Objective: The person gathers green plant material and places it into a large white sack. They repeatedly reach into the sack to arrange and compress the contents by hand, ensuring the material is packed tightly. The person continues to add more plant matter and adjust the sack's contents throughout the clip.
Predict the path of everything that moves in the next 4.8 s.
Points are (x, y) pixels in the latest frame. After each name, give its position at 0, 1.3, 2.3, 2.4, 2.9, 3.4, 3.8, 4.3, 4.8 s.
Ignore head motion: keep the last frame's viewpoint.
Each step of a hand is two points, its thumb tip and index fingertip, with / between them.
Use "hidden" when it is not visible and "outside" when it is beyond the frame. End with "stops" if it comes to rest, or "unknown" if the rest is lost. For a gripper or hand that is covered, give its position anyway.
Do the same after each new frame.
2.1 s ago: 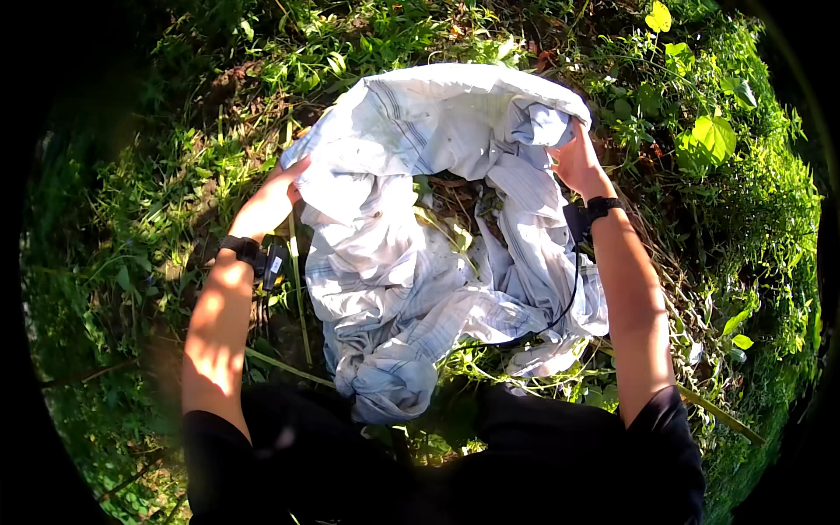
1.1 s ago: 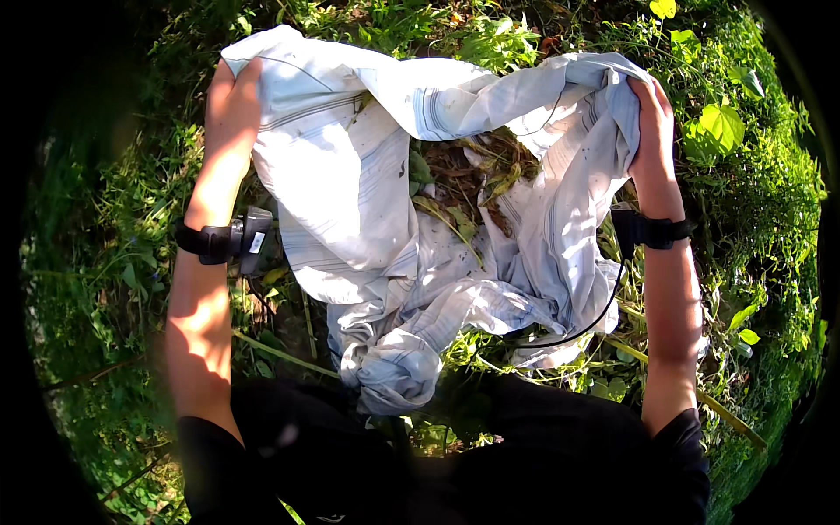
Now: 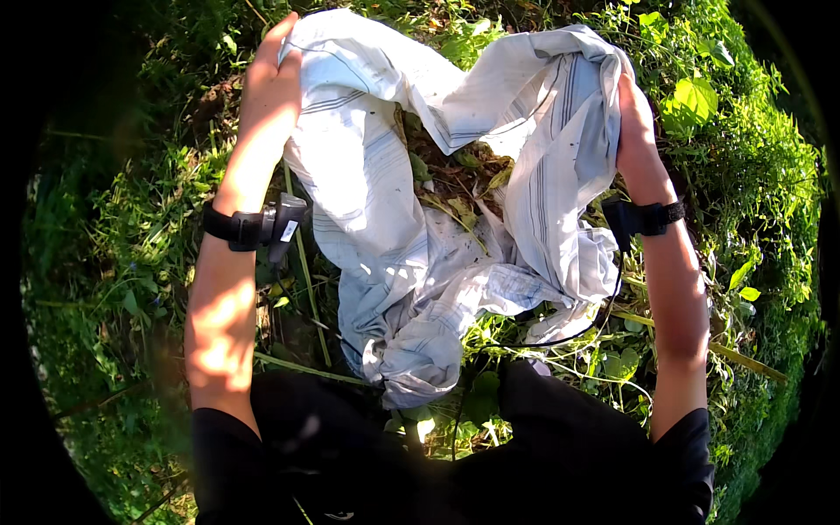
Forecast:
bunch of wilted green and brown leaves: hidden hidden hidden hidden (435, 133) (416, 162) (434, 152) (450, 124) (459, 99)
left hand: (292, 49)/(293, 18) (264, 90)/(228, 78) (386, 186)/(386, 159) (407, 197)/(407, 159) (392, 173)/(392, 166) (392, 211)/(388, 186) (402, 159)/(396, 146) (405, 133)/(415, 126) (420, 89)/(414, 93)
right hand: (623, 73)/(602, 66) (582, 45)/(591, 55) (425, 146)/(427, 130) (432, 157)/(432, 138) (478, 141)/(483, 133) (441, 177)/(454, 161) (467, 167)/(469, 153) (456, 141)/(459, 134) (466, 114)/(460, 114)

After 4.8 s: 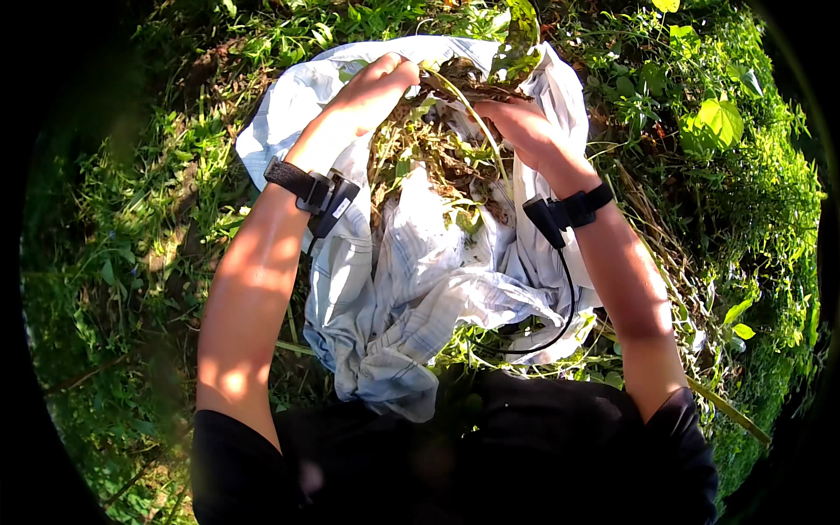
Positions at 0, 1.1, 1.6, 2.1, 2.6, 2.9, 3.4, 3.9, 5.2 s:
bunch of wilted green and brown leaves: (466, 81) (430, 76) (334, 67) (168, 174) hidden hidden hidden hidden hidden
withered brown leaf sprig: hidden hidden hidden hidden hidden hidden hidden (475, 113) (358, 128)
left hand: (421, 66)/(415, 70) (436, 80)/(430, 66) (338, 63)/(344, 51) (189, 189)/(171, 175) (265, 117)/(260, 99) (321, 163)/(319, 148) (359, 179)/(360, 167) (363, 157)/(363, 136) (336, 138)/(349, 121)
right hand: (472, 100)/(465, 99) (417, 131)/(429, 104) (460, 148)/(461, 126) (683, 187)/(685, 191) (629, 138)/(629, 141) (499, 167)/(504, 161) (480, 175)/(474, 157) (485, 138)/(479, 134) (461, 172)/(462, 163)

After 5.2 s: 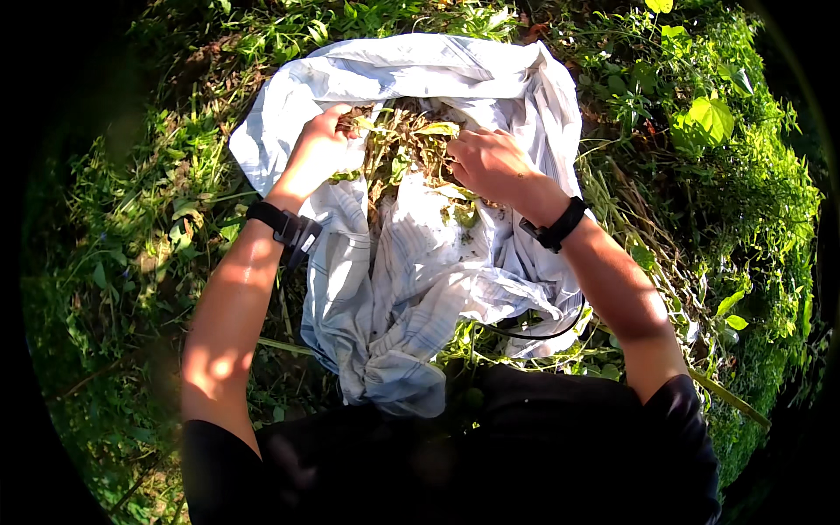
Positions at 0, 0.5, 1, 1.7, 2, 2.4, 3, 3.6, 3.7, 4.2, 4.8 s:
withered brown leaf sprig: (354, 125) (357, 148) (357, 148) (357, 148) (357, 148) (373, 143) (337, 120) (383, 135) (377, 140) hidden hidden
left hand: (333, 134)/(346, 118) (416, 210)/(413, 157) (333, 173)/(339, 133) (341, 179)/(338, 145) (330, 153)/(334, 142) (360, 153)/(367, 137) (314, 126)/(313, 120) (363, 138)/(382, 117) (366, 138)/(380, 120) (206, 279)/(185, 240) (407, 187)/(400, 166)
right hand: (458, 167)/(459, 159) (443, 231)/(445, 231) (482, 222)/(487, 221) (468, 208)/(473, 202) (459, 193)/(463, 188) (441, 178)/(448, 177) (420, 160)/(415, 150) (417, 154)/(398, 134) (402, 164)/(382, 136) (413, 136)/(402, 133) (462, 144)/(459, 137)

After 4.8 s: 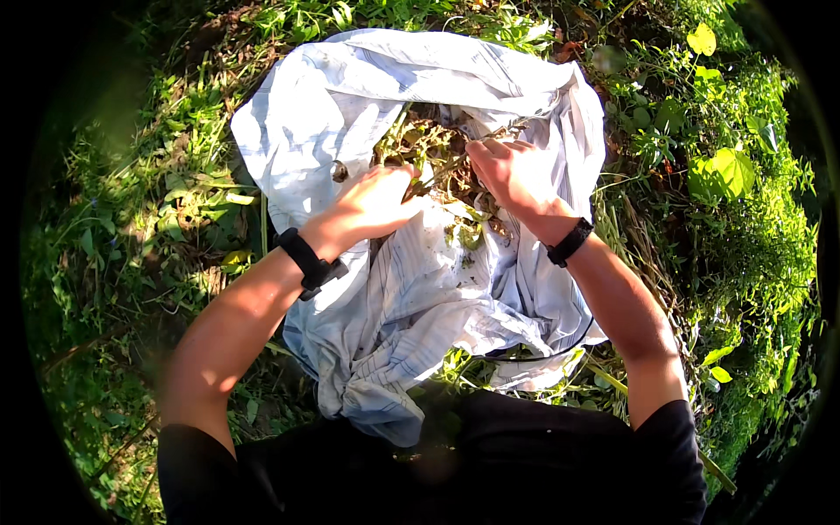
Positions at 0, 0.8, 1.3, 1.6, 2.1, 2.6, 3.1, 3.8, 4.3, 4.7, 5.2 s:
long green stalk: (453, 164) (490, 144) (533, 117) (509, 86) (491, 57) (471, 30) (429, 33) (475, 63) (512, 64) (729, 143) hidden
left hand: (414, 199)/(409, 175) (386, 227)/(380, 212) (361, 208)/(371, 162) (394, 173)/(395, 138) (364, 111)/(350, 91) (348, 44)/(362, 44) outside (482, 2)/outside outside (422, 117)/(428, 118) (424, 176)/(432, 170)
right hand: (479, 161)/(477, 154) (593, 101)/(595, 90) (622, 94)/(627, 79) (595, 51)/(598, 41) outside (579, 44)/(585, 38) (467, 158)/(465, 154) (479, 110)/(489, 56) (515, 79)/(520, 74) (728, 175)/(723, 161) (649, 242)/(655, 222)

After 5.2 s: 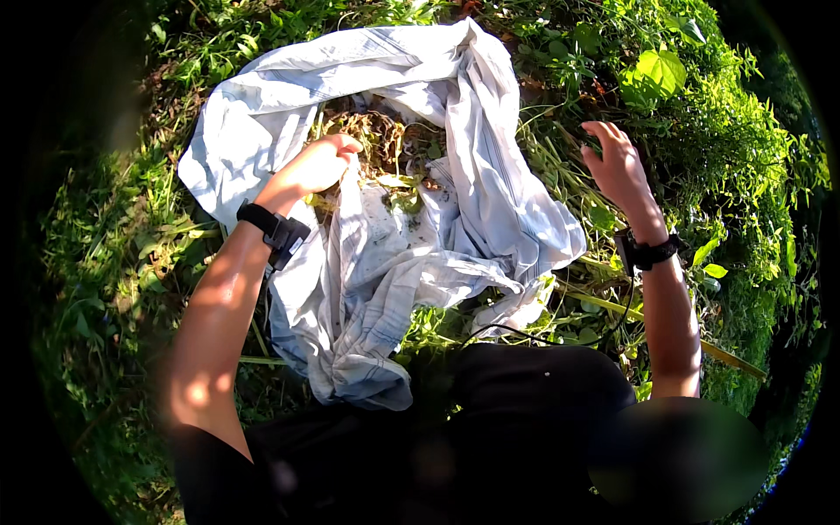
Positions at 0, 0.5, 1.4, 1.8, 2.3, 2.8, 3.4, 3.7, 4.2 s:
yellow-green leaves: hidden (394, 185) (407, 124) (173, 254) hidden hidden hidden hidden hidden
small dry leaf scrap: hidden (324, 158) (260, 168) hidden hidden hidden hidden hidden hidden
clump of dry brown leaves: hidden hidden hidden hidden (351, 133) (360, 132) (373, 138) (371, 134) (400, 145)
left hand: (350, 162)/(358, 155) (308, 167)/(317, 163) (245, 168)/(239, 170) (132, 203)/(110, 199) (281, 151)/(278, 134) (342, 135)/(342, 121) (357, 137)/(363, 128) (344, 121)/(344, 94) (384, 153)/(387, 121)
right hand: (584, 155)/(584, 135) (411, 192)/(400, 188) (422, 78)/(413, 82) (196, 237)/(192, 233) (384, 128)/(371, 107) (385, 151)/(381, 146) (386, 153)/(377, 115) (394, 155)/(380, 138) (414, 137)/(408, 119)

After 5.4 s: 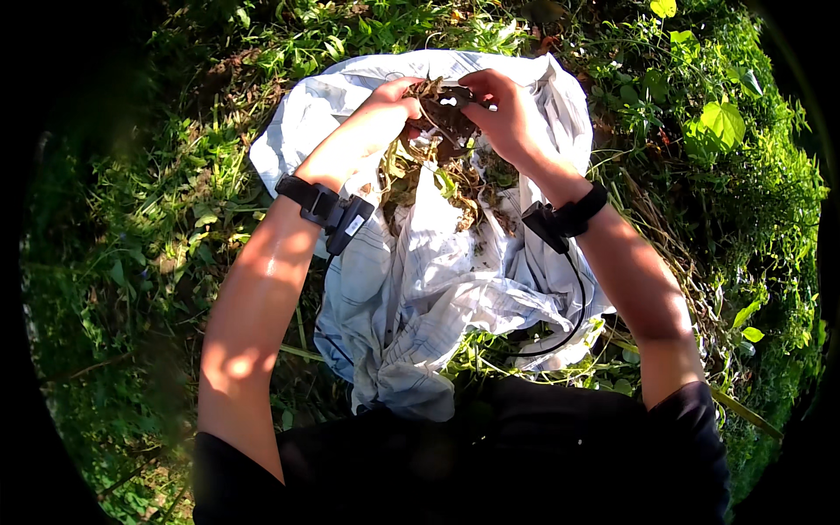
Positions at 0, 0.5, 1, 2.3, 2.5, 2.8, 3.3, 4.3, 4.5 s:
clump of dry brown leaves: (440, 112) (393, 137) hidden hidden hidden hidden hidden hidden hidden
thin green stem with leaves: hidden hidden hidden (391, 138) (387, 136) (398, 151) (403, 147) (379, 195) (378, 187)
left hand: (421, 111)/(434, 93) (407, 127)/(410, 115) (208, 234)/(196, 200) (374, 146)/(370, 140) (378, 144)/(377, 142) (400, 171)/(386, 161) (404, 162)/(398, 162) (365, 213)/(355, 210) (359, 218)/(349, 213)
right hand: (464, 107)/(462, 88) (418, 97)/(407, 106) (473, 134)/(473, 134) (501, 142)/(494, 147) (493, 139)/(490, 154) (494, 209)/(507, 197) (502, 186)/(512, 177) (452, 127)/(452, 104) (462, 95)/(470, 75)

